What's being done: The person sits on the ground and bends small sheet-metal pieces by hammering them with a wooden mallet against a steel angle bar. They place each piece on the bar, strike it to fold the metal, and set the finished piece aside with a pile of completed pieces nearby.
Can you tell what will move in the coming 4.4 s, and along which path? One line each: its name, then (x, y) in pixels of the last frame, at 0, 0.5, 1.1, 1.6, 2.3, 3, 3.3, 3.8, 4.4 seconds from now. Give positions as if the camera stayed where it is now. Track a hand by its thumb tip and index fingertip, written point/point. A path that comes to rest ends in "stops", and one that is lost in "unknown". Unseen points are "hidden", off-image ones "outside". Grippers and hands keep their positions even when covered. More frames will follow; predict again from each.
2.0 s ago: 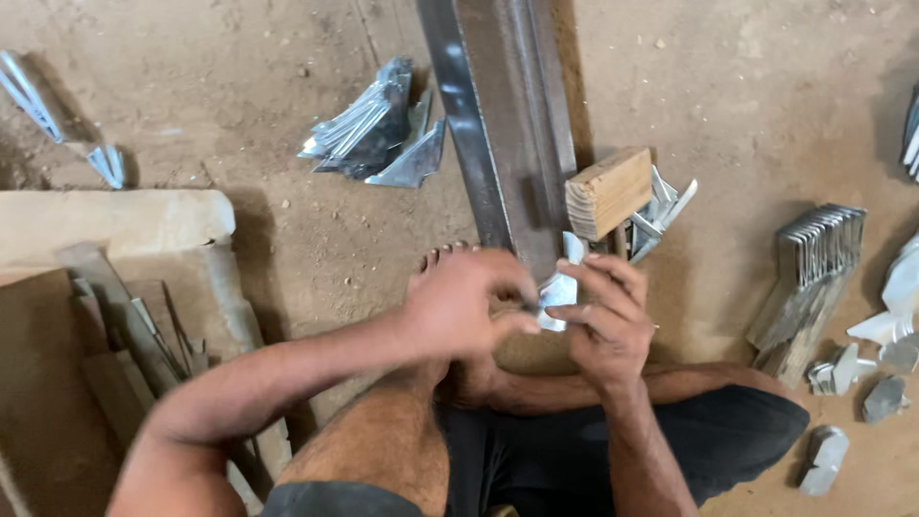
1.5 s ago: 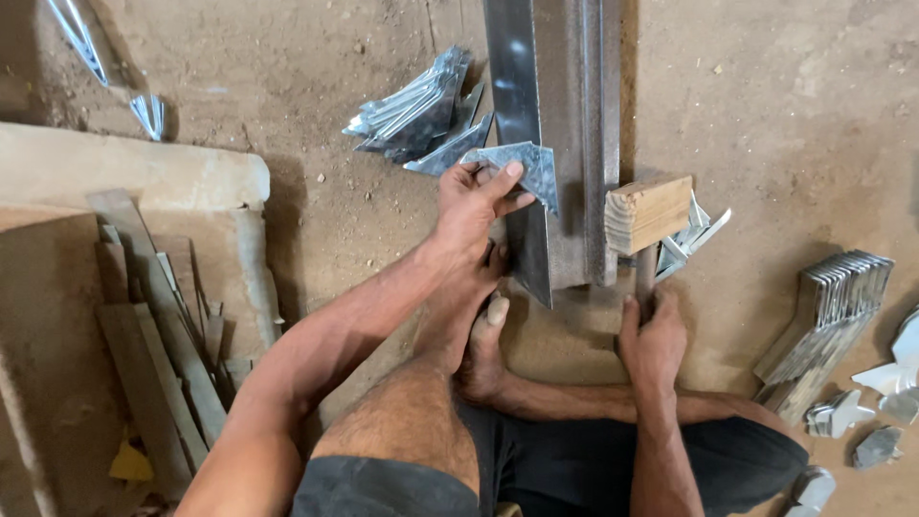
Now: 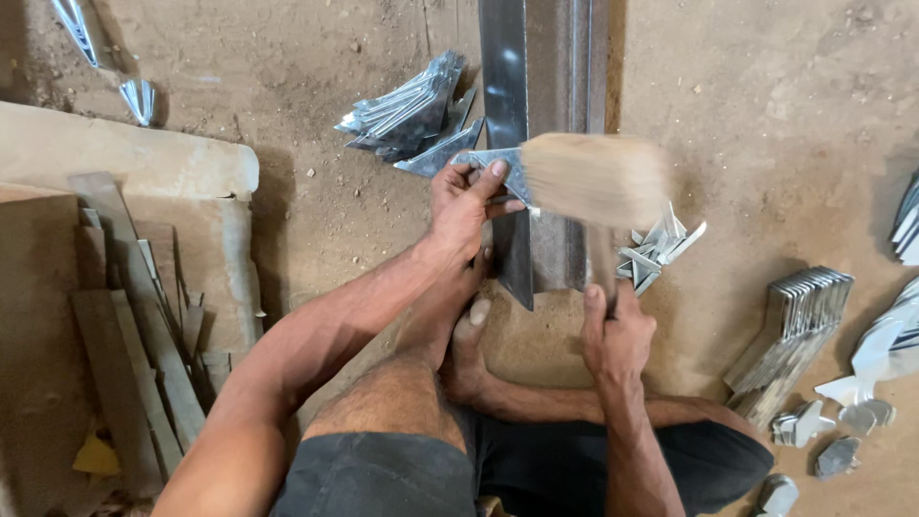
wooden mallet: (595, 181) (799, 196) (811, 223) (803, 220) (753, 198) (806, 203) (732, 212) (635, 197) (643, 202)
triangular sheet-metal piece: (501, 169) (512, 171) (519, 168) (519, 171) (517, 169) (589, 177) (576, 188) stops
left hand: (502, 166)/(506, 165) (503, 164)/(509, 162) (512, 161)/(495, 136) (518, 166)/(490, 142) (516, 168)/(492, 140) (532, 218)/(557, 192) (533, 227)/(545, 207) stops
right hand: (599, 292)/(606, 298) (645, 309)/(613, 317) (682, 327)/(653, 330) (668, 305)/(611, 308) (649, 280)/(606, 295) (667, 306)/(698, 277) (643, 303)/(660, 280) (619, 303)/(649, 282) (623, 301)/(648, 278)

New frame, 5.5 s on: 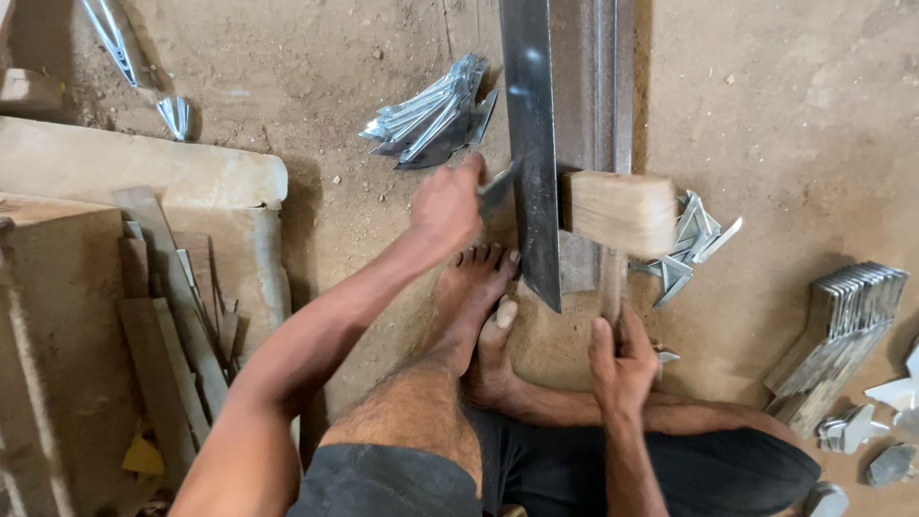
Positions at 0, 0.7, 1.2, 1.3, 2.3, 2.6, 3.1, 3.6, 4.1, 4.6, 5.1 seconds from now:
wooden mallet: (619, 214) (662, 208) (770, 285) (653, 181) (828, 344) (872, 314) (644, 183) (771, 200) (735, 226) (701, 175) (723, 202)
triangular sheet-metal piece: (497, 187) (539, 209) (541, 209) (541, 207) (546, 203) (548, 201) (538, 205) (542, 198) (610, 184) (594, 161) (592, 159)
left hand: (478, 193)/(483, 171) (539, 211)/(543, 188) (534, 211)/(541, 194) (538, 206)/(547, 183) (537, 206)/(536, 188) (536, 205)/(532, 190) (539, 204)/(531, 188) (538, 200)/(520, 197) (580, 211)/(575, 195) (578, 143)/(572, 114) (574, 138)/(571, 118)
right hand: (599, 323)/(613, 300) (631, 321)/(628, 329) (641, 316)/(650, 307) (641, 303)/(649, 299) (684, 357)/(650, 348) (672, 332)/(660, 333) (663, 301)/(625, 322) (673, 300)/(624, 314) (662, 321)/(658, 332) (651, 308)/(676, 285) (653, 312)/(697, 288)

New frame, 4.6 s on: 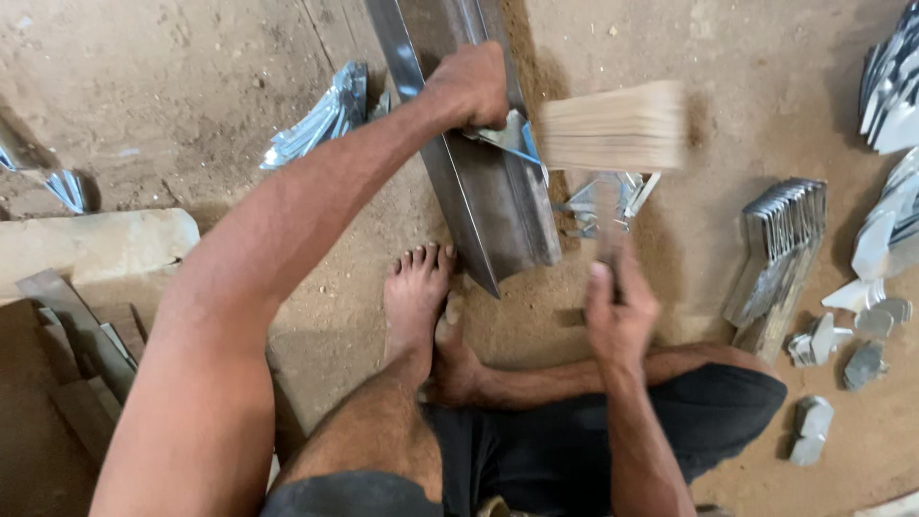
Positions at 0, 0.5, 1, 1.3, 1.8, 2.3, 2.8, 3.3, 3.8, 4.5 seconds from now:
wooden mallet: (613, 131) (640, 153) (572, 177) (568, 180) (592, 179) (591, 174) (595, 183) (802, 259) (673, 207) (750, 140)
triangular sheet-metal piece: (513, 139) (512, 138) (523, 212) (533, 273) (454, 173) (460, 171) (462, 171) stops
left hand: (497, 125)/(484, 98) (493, 121)/(486, 101) (497, 136)/(498, 128) (500, 317)/(502, 293) (446, 170)/(445, 166) (443, 162)/(450, 163) (446, 163)/(451, 163) (445, 162)/(452, 163) (447, 160)/(454, 158) (447, 153)/(433, 133)
right hand: (598, 271)/(616, 243) (601, 274)/(636, 241) (591, 283)/(620, 244) (537, 294)/(526, 289) (595, 267)/(617, 252) (581, 286)/(597, 295) (589, 285)/(604, 293) (674, 319)/(642, 310) (588, 283)/(593, 287) (682, 285)/(640, 296)

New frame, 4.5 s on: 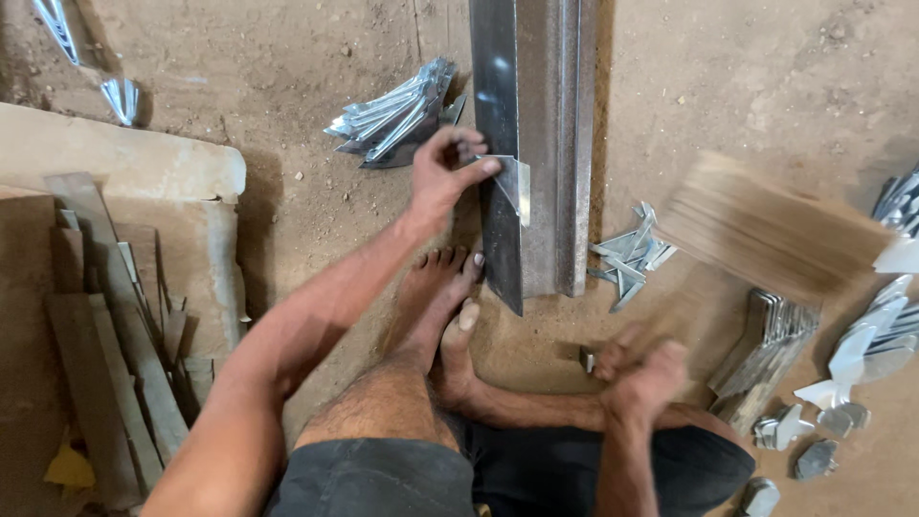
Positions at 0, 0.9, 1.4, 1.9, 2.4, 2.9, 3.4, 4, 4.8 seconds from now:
wooden mallet: (773, 230) (768, 217) (665, 184) (717, 225) (640, 207) (631, 213) (613, 245) (607, 211) (639, 208)
triangular sheet-metal piece: (511, 181) (505, 181) (535, 189) (563, 196) (564, 193) (564, 192) hidden hidden hidden
triangular sheet-metal piece: hidden hidden hidden hidden hidden hidden hidden (481, 177) (506, 217)
left hand: (498, 165)/(488, 143) (508, 188)/(486, 158) (552, 208)/(577, 184) (523, 234)/(530, 221) (521, 231)/(529, 216) (522, 226)/(529, 210) (473, 181)/(479, 156) (473, 198)/(471, 185) (501, 218)/(512, 190)
right hand: (679, 346)/(637, 346) (614, 294)/(584, 309) (618, 287)/(610, 297) (630, 316)/(629, 300) (606, 313)/(615, 294) (611, 312)/(630, 291) (567, 337)/(574, 322) (575, 336)/(572, 339) (609, 327)/(597, 341)

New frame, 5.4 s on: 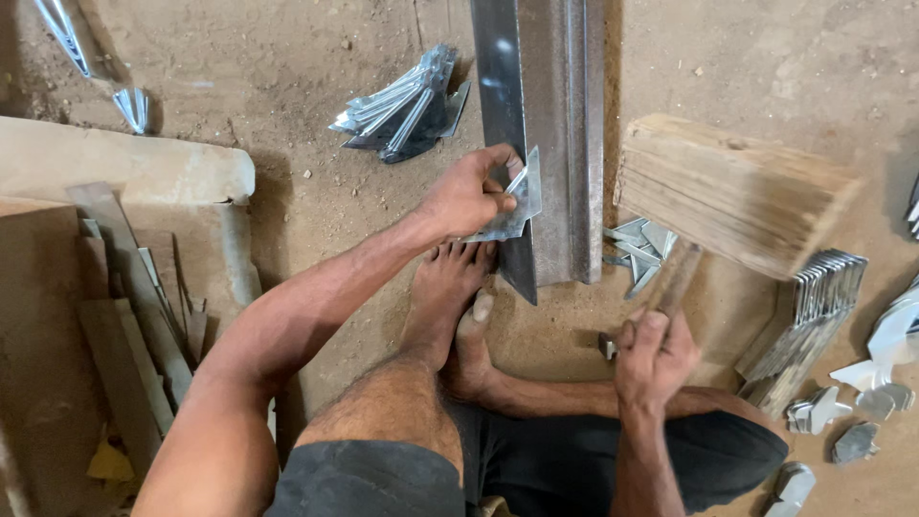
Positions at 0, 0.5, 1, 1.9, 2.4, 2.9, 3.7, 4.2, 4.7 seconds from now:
wooden mallet: (735, 195) (681, 186) (829, 249) (854, 273) (695, 186) (789, 202) (649, 191) (624, 209) (627, 213)
triangular sheet-metal piece: (517, 203) (516, 200) (520, 196) (521, 189) (524, 195) (565, 154) (563, 156) (568, 276) (508, 167)
left hand: (509, 204)/(518, 177) (508, 201)/(516, 178) (513, 202)/(509, 185) (519, 199)/(499, 184) (521, 226)/(507, 221) (560, 138)/(548, 122) (558, 133)/(555, 113) (539, 319)/(544, 298) (504, 171)/(503, 166)
right hand: (659, 309)/(635, 318) (623, 310)/(621, 331) (672, 337)/(626, 334) (721, 352)/(674, 318) (630, 299)/(606, 317) (664, 320)/(682, 293) (614, 308)/(639, 286) (562, 301)/(561, 297) (612, 294)/(634, 286)

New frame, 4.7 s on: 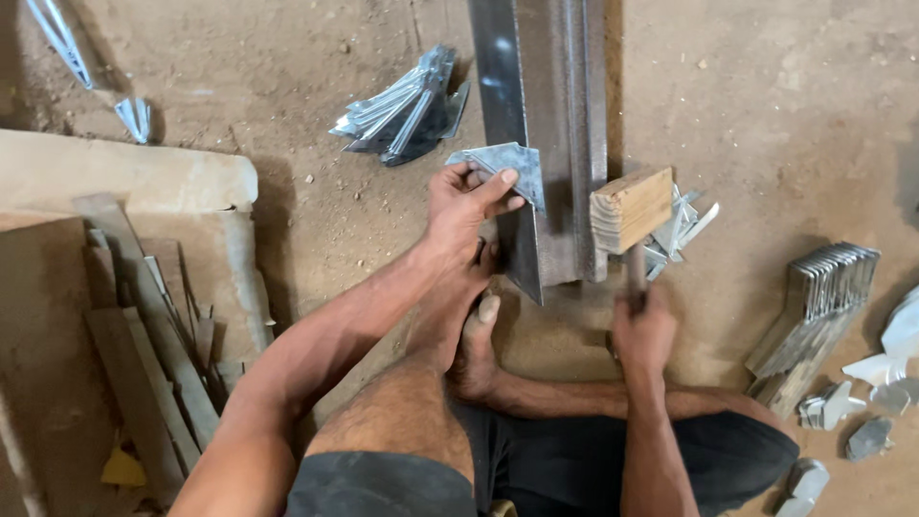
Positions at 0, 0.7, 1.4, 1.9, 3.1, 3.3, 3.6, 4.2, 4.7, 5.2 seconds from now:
wooden mallet: (632, 210) (697, 286) (836, 324) (626, 190) (820, 176) (595, 168) (631, 159) (761, 176) (643, 189) (700, 214)
triangular sheet-metal piece: (510, 167) (516, 169) (519, 167) (510, 162) (520, 167) (511, 158) (514, 163) (597, 168) (575, 175) (580, 177)
left hand: (506, 171)/(504, 167) (497, 158)/(509, 166) (502, 158)/(513, 161) (502, 156)/(515, 156) (518, 166)/(496, 138) (516, 168)/(494, 140) (519, 165)/(494, 132) (553, 208)/(577, 178) (540, 220)/(548, 201) (543, 220)/(548, 201)
right hand: (618, 291)/(641, 283) (618, 335)/(623, 331) (667, 336)/(642, 327) (622, 298)/(614, 320) (698, 294)/(631, 297) (633, 281)/(596, 305) (622, 261)/(597, 289) (673, 288)/(664, 278) (636, 299)/(654, 276) (633, 300)/(656, 277)

